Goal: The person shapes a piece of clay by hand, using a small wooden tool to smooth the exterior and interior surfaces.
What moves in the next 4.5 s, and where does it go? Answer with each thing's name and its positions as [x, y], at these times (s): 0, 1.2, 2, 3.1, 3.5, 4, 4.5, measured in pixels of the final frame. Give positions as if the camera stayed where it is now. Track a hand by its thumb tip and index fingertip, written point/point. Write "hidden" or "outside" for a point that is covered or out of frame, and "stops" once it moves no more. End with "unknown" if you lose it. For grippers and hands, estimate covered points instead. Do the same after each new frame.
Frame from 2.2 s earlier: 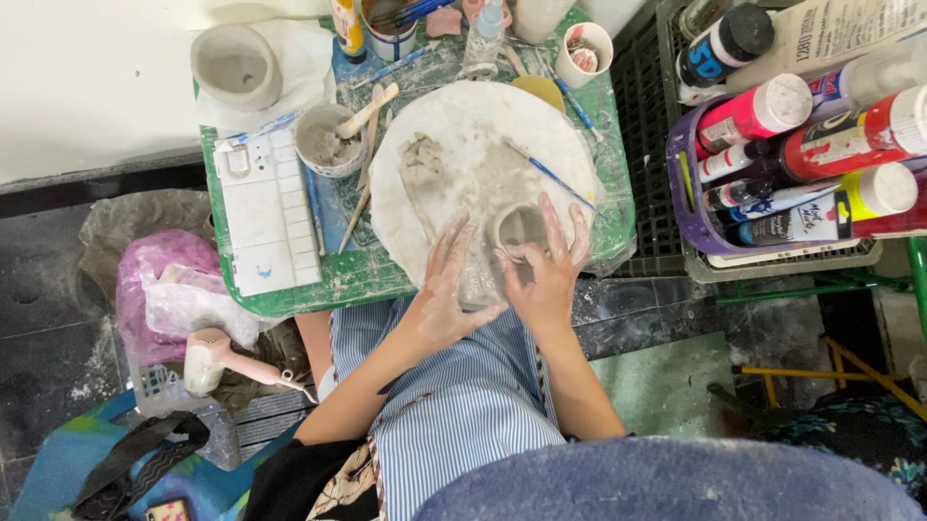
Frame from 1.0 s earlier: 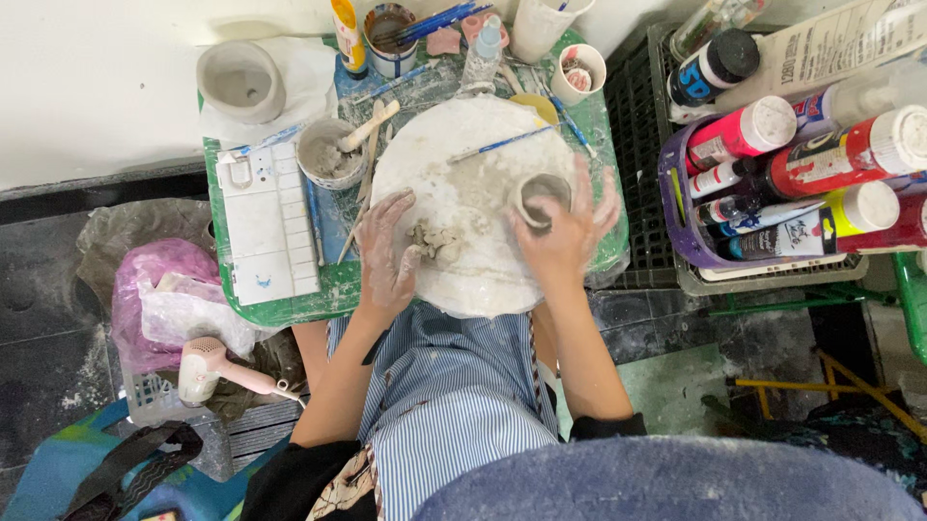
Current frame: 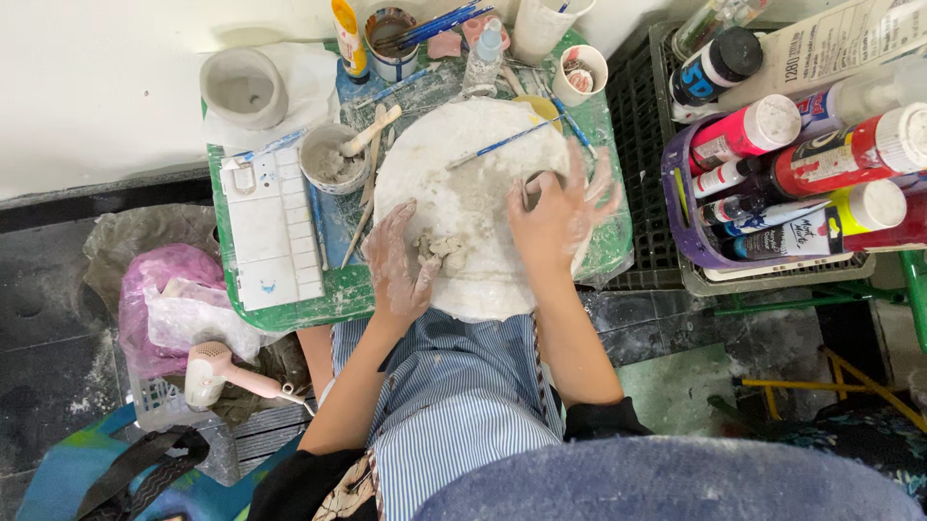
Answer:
small grey clay cup: [545, 195] [545, 223] [544, 237] [568, 223] [576, 214] [549, 223] [551, 231]
left hand: [438, 258]/[409, 207] [537, 262]/[517, 198] [546, 274]/[520, 198] [560, 272]/[523, 186] [551, 258]/[536, 177] [507, 225]/[512, 179] [511, 222]/[524, 182]
right hand: [513, 185]/[532, 194] [544, 212]/[550, 188] [586, 213]/[576, 176] [661, 245]/[666, 205] [657, 220]/[645, 177] [635, 205]/[597, 173] [584, 240]/[595, 203]

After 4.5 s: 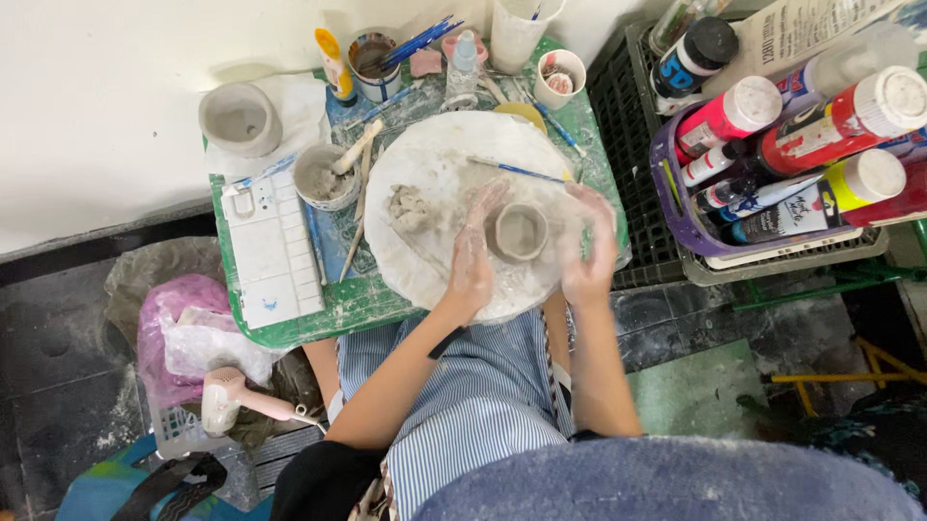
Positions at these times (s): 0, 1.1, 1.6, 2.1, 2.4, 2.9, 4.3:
small grey clay cup: [519, 232] [516, 242] [511, 241] [496, 238] [496, 238] [496, 238] [512, 235]
left hand: [481, 226]/[494, 187] [484, 258]/[498, 216] [477, 262]/[494, 220] [360, 272]/[367, 233] [454, 290]/[447, 244] [445, 271]/[431, 229] [481, 278]/[505, 241]
right hand: [552, 238]/[562, 202] [518, 271]/[521, 251] [507, 272]/[533, 213] [545, 70]/outside [525, 10]/outside outside [507, 269]/[522, 257]

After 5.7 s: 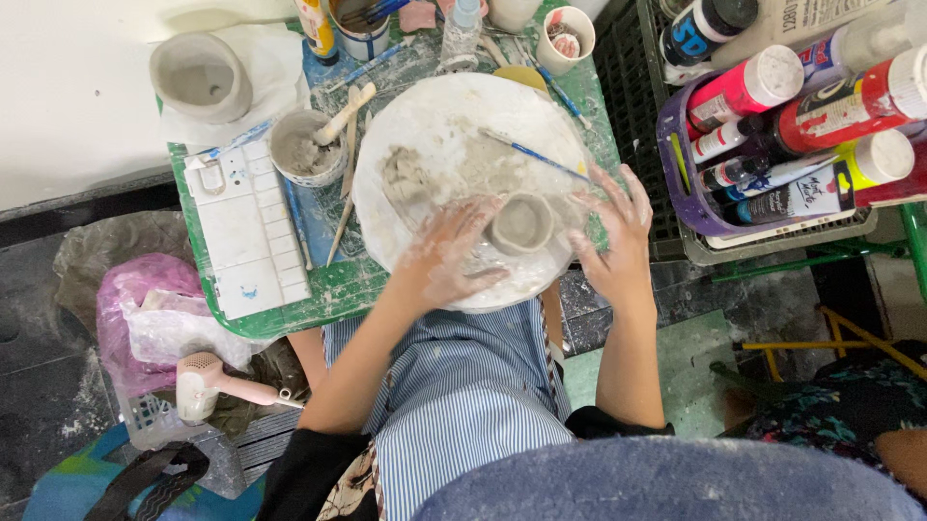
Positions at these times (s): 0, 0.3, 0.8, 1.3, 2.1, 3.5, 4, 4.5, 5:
small grey clay cup: [521, 223] [502, 231] [463, 235] [442, 226] [437, 224] [500, 237] [512, 209] [524, 209] [433, 152]
left hand: [506, 277]/[487, 204] [492, 285]/[484, 226] [459, 286]/[455, 237] [430, 277]/[430, 214] [433, 279]/[413, 198] [418, 276]/[411, 226] [473, 298]/[455, 255] [459, 294]/[446, 239] [415, 262]/[403, 216]
right hand: [568, 234]/[573, 200] [528, 266]/[537, 214] [511, 265]/[497, 226] [478, 266]/[459, 234] [471, 249]/[463, 207] [490, 266]/[505, 224] [488, 218]/[510, 180] [529, 243]/[554, 209] [568, 231]/[582, 193]

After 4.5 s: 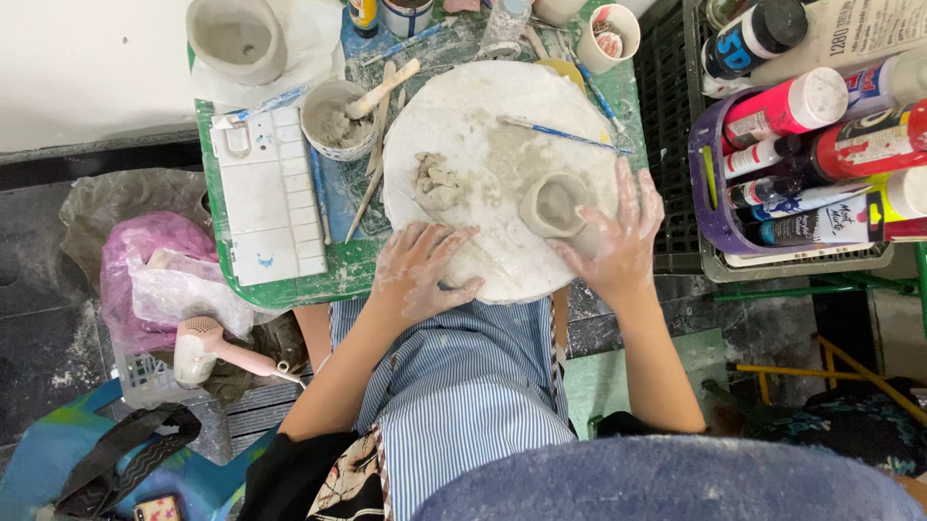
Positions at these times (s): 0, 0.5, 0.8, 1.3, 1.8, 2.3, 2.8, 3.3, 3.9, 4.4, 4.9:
small grey clay cup: [558, 204] [476, 136] [476, 136] [476, 136] [476, 136] [476, 136] [476, 136] [476, 130] [474, 132] [468, 127] [463, 124]
round white pottery turntable: [501, 181] [505, 179] [498, 187] [501, 176] [488, 161] [482, 183] stops
thin blue paintbrush: [562, 133] [562, 133] [562, 133] [562, 133] [432, 196] [322, 175] [328, 183] [398, 195] [418, 198] [423, 199] [415, 194]
left hand: [479, 283]/[472, 226] [440, 247]/[433, 199] [428, 242]/[403, 189] [426, 230]/[419, 183] [415, 242]/[411, 222] [322, 223]/[304, 199] [329, 229]/[318, 206] [392, 222]/[370, 203] [399, 238]/[399, 229] [401, 242]/[393, 227] [396, 239]/[385, 223]
right hand: [552, 239]/[583, 207] [595, 231]/[616, 194] [656, 43]/[698, 8] outside unknown

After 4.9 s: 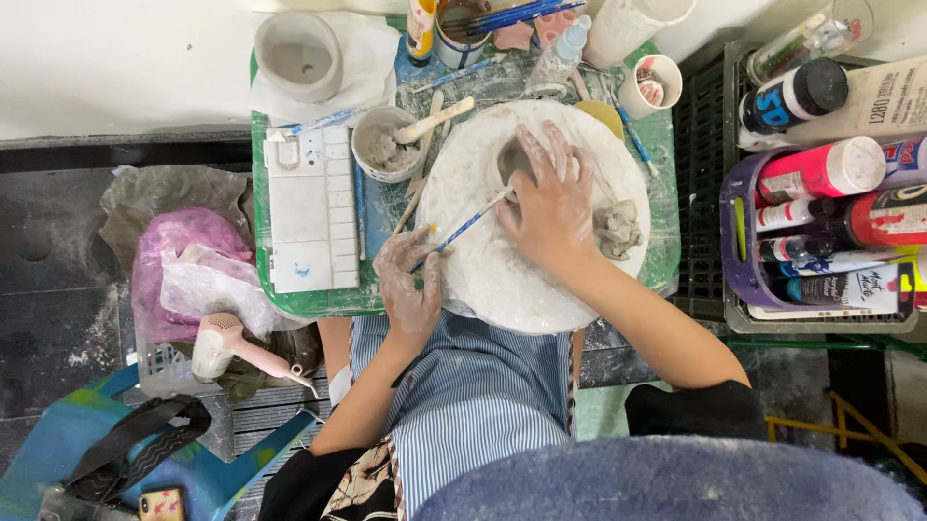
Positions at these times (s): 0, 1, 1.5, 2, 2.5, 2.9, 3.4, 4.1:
small grey clay cup: [523, 165] [522, 176] [507, 215] [507, 215] [507, 215] [507, 215] [510, 229] [513, 239]
thin blue paintbrush: [466, 224] [462, 233] [444, 226] [451, 220] [512, 289] [599, 224] [578, 200] [566, 185]
left hand: [434, 261]/[427, 245] [426, 269]/[397, 239] [413, 268]/[412, 257] [422, 262]/[402, 238] [482, 301]/[477, 284] [508, 257]/[453, 176] [502, 273]/[471, 190] [509, 276]/[472, 205]
right hand: [503, 210]/[520, 194] [500, 229]/[511, 179] [528, 235]/[559, 156] [488, 304]/[554, 223] [536, 298]/[536, 266] [592, 240]/[597, 213] [510, 291]/[530, 240] [534, 203]/[538, 184]

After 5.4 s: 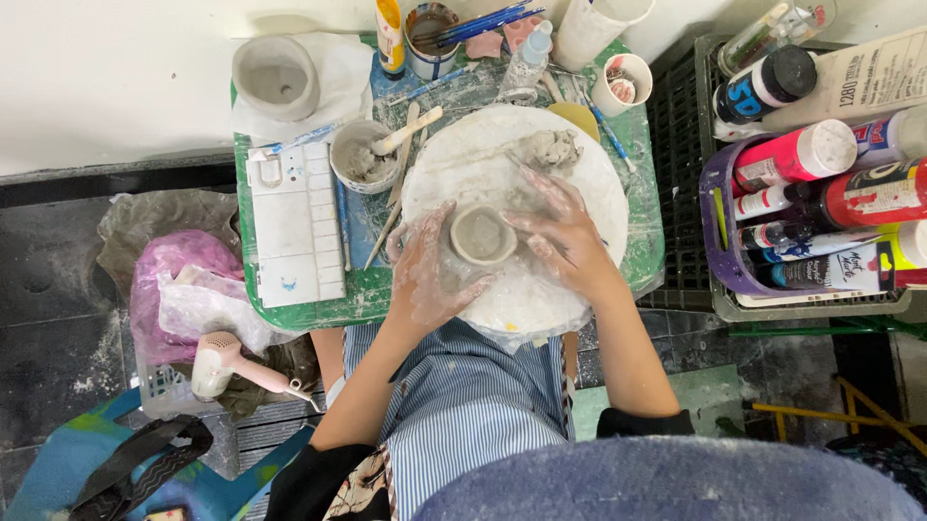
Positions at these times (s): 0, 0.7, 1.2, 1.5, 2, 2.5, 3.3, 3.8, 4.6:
left hand: [492, 284]/[447, 206] [489, 281]/[466, 226] [495, 284]/[443, 219] [499, 285]/[448, 228] [520, 281]/[480, 209] [508, 288]/[454, 210] [515, 288]/[442, 212] [510, 282]/[456, 210] [513, 297]/[421, 216]
right hand: [526, 245]/[508, 221] [513, 293]/[513, 249] [490, 307]/[501, 256] [475, 310]/[499, 257] [538, 273]/[565, 228] [502, 285]/[530, 230] [501, 239]/[493, 207] [486, 268]/[476, 230] [490, 274]/[477, 239]

